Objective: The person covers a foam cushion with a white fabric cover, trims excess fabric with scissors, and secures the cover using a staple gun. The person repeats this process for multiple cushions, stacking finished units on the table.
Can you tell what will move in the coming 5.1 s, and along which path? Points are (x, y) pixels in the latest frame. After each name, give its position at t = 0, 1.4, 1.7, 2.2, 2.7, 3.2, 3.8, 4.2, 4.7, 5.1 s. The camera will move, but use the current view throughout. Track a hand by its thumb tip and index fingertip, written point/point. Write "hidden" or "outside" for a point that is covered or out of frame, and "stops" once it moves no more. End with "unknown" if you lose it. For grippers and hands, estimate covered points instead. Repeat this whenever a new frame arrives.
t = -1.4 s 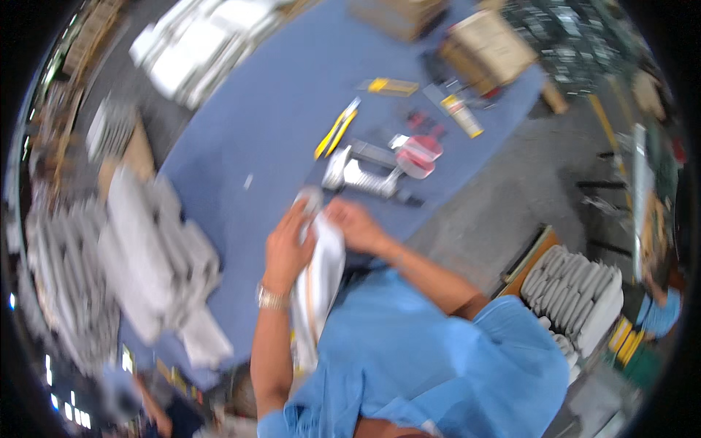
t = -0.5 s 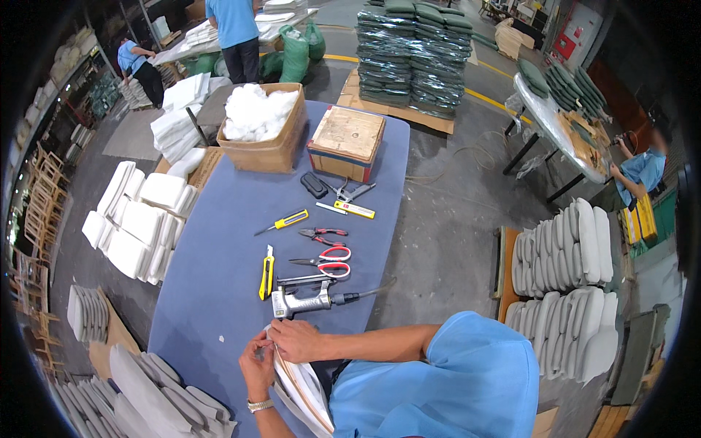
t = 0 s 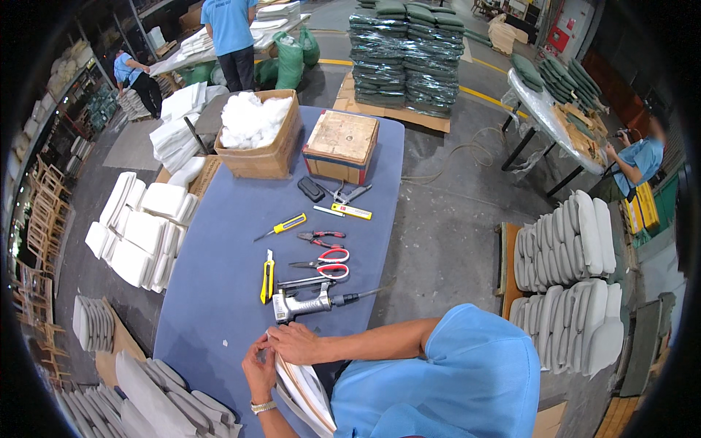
left hand: (273, 349)/(269, 346) (296, 362)/(268, 342) (297, 357)/(267, 340) (303, 365)/(268, 343) (288, 365)/(262, 344) (284, 358)/(263, 341) (277, 356)/(264, 346) (261, 330)/(259, 319) (278, 340)/(262, 323) (292, 338)/(266, 327)
right hand: (279, 350)/(272, 343) (277, 346)/(267, 335) (287, 350)/(276, 336) (285, 347)/(278, 337) (278, 349)/(268, 341) (279, 344)/(270, 341) (280, 344)/(270, 340) (278, 343)/(271, 336) (285, 340)/(285, 337) (301, 330)/(290, 323)

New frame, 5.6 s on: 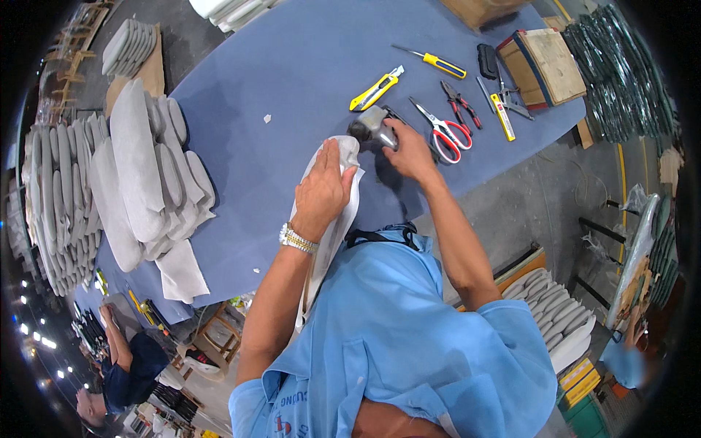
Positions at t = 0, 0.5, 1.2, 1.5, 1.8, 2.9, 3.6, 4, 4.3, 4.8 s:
light grey fabric-covered cushion: (326, 230) (332, 232) (328, 216) (315, 194) (320, 203) (325, 212) (326, 211) (332, 227) (318, 232) (179, 219)
silver pneumatic staple gun: (380, 131) (388, 179) (373, 173) (370, 173) (368, 164) (382, 165) (367, 150) (409, 181) (388, 181) (373, 191)
left hand: (354, 168)/(332, 138) (347, 178)/(332, 142) (345, 186)/(335, 139) (342, 180)/(334, 139) (341, 180)/(334, 136) (339, 177)/(336, 138) (344, 176)/(334, 138) (347, 139)/(349, 131) (339, 119)/(332, 145) (93, 220)/(123, 229)
right hand: (385, 151)/(390, 122) (386, 203)/(381, 162) (373, 205)/(367, 162) (371, 206)/(367, 161) (371, 201)/(365, 155) (375, 195)/(369, 155) (379, 189)/(368, 148) (417, 200)/(412, 159) (386, 195)/(371, 166) (440, 136)/(439, 117)

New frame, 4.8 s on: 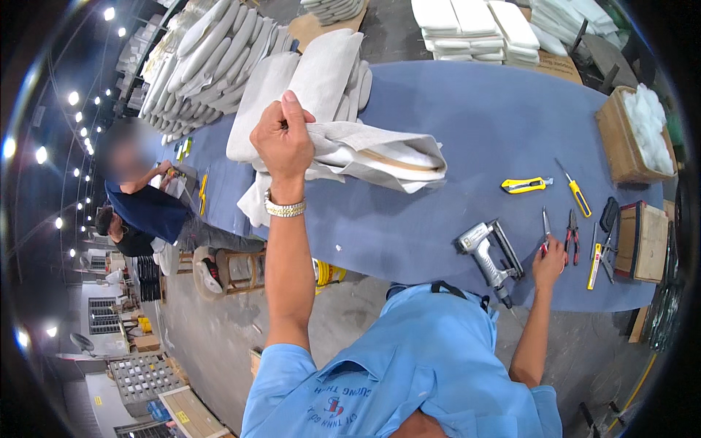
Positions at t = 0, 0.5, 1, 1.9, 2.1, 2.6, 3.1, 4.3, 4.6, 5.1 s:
light grey fabric-covered cushion: (361, 155) (343, 159) (347, 181) (344, 183) (345, 179) (343, 174) (344, 163) (345, 158) (348, 147) (379, 134)
red and white scissors: (548, 235) (550, 246) (473, 216) (387, 187) (384, 186) (383, 186) (381, 180) (374, 183) (447, 180) (514, 202)
left hand: (293, 90)/(305, 121) (307, 157)/(301, 143) (311, 182)/(312, 175) (324, 183)/(324, 178) (325, 179)/(326, 175) (321, 166)/(318, 171) (311, 149)/(308, 163) (320, 142)/(316, 158) (292, 107)/(303, 135) (335, 67)/(336, 110)
right hand: (543, 251)/(552, 235) (549, 261)/(562, 243) (458, 234)/(461, 196) (394, 217)/(381, 187) (388, 216)/(376, 187) (382, 215)/(377, 187) (378, 208)/(376, 182) (372, 205)/(365, 179) (445, 205)/(444, 174) (480, 174)/(479, 154)

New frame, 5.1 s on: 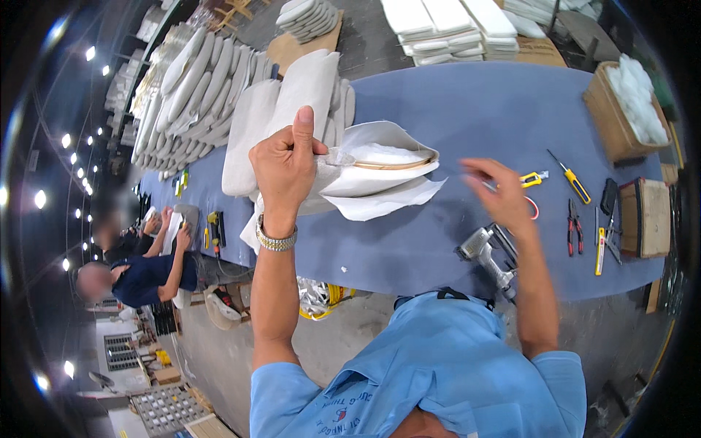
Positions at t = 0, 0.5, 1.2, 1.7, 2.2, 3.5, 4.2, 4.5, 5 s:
light grey fabric-covered cushion: (361, 172) (378, 184) (311, 263) (347, 246) (347, 246) (347, 246) (360, 239) (363, 241) (351, 190)
silver pneumatic staple gun: (490, 254) (490, 254) (490, 254) (490, 254) (490, 254) (490, 254) (490, 254) (491, 253) (511, 233)
red and white scissors: (517, 200) (517, 200) (517, 200) (517, 200) (517, 200) (506, 199) (528, 199) (535, 198) (535, 198)
left hand: (309, 108)/(318, 148) (355, 111)/(352, 148) (263, 260)/(267, 251) (332, 264)/(329, 259) (320, 293)/(324, 288) outside/(418, 389) (429, 224)/(419, 219) (433, 223)/(417, 223) (213, 192)/(242, 190)
right hand: (472, 184)/(468, 164) (400, 155)/(405, 153) (520, 214)/(518, 225) (287, 303)/(286, 295) (432, 273)/(436, 275) (506, 212)/(516, 180) (520, 216)/(526, 202) (477, 271)/(484, 248) (505, 242)/(514, 228)

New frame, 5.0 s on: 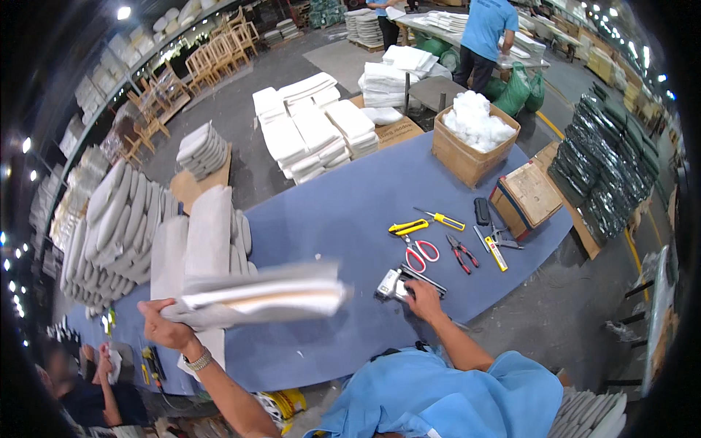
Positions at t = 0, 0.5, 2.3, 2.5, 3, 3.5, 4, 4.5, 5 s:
light grey fabric-covered cushion: (257, 299) (299, 293) (245, 328) (258, 313) (247, 314) (243, 303) (244, 293) (244, 296) (231, 294)
left hand: (152, 304)/(173, 306) (272, 357)/(281, 348) (227, 254)/(233, 266) (225, 248)/(234, 262) (276, 261)/(276, 246) (262, 310)/(229, 284) (200, 302)/(191, 288) (211, 294)/(207, 284) (215, 296)/(214, 291)
right hand: (405, 297)/(407, 283) (363, 298)/(359, 290) (255, 310)/(265, 311) (256, 298)/(268, 312) (275, 294)/(282, 297) (233, 307)/(244, 305) (393, 260)/(395, 245) (435, 261)/(437, 245) (428, 259)/(430, 241)

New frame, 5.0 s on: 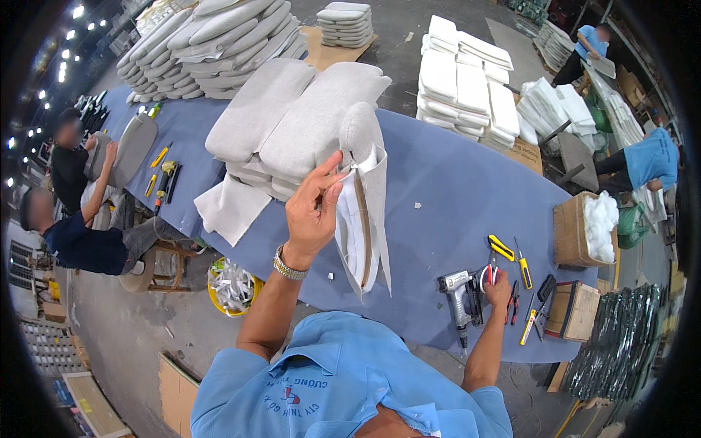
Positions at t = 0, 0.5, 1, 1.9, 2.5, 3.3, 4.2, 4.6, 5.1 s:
light grey fabric-covered cushion: (361, 197) (356, 209) (358, 215) (360, 214) (358, 205) (366, 216) (368, 215) (355, 212) (349, 207)
red and white scissors: (491, 272) (411, 277) (400, 207) (402, 197) (365, 236) (379, 244) (379, 251) (369, 252) (359, 251)
left hand: (339, 184)/(340, 177) (344, 191)/(341, 190) (349, 219)/(349, 211) (346, 187)/(347, 178) (346, 166)/(345, 161) (356, 200)/(359, 196) (351, 201)/(350, 197) (342, 205)/(339, 195) (332, 197)/(324, 194)
right hand: (486, 284)/(498, 273) (383, 293)/(398, 261) (375, 209)/(397, 183) (375, 208)/(391, 188) (345, 241)/(352, 240) (355, 249)/(369, 240) (353, 254)/(372, 250) (351, 263)/(358, 256) (338, 265)/(352, 255)

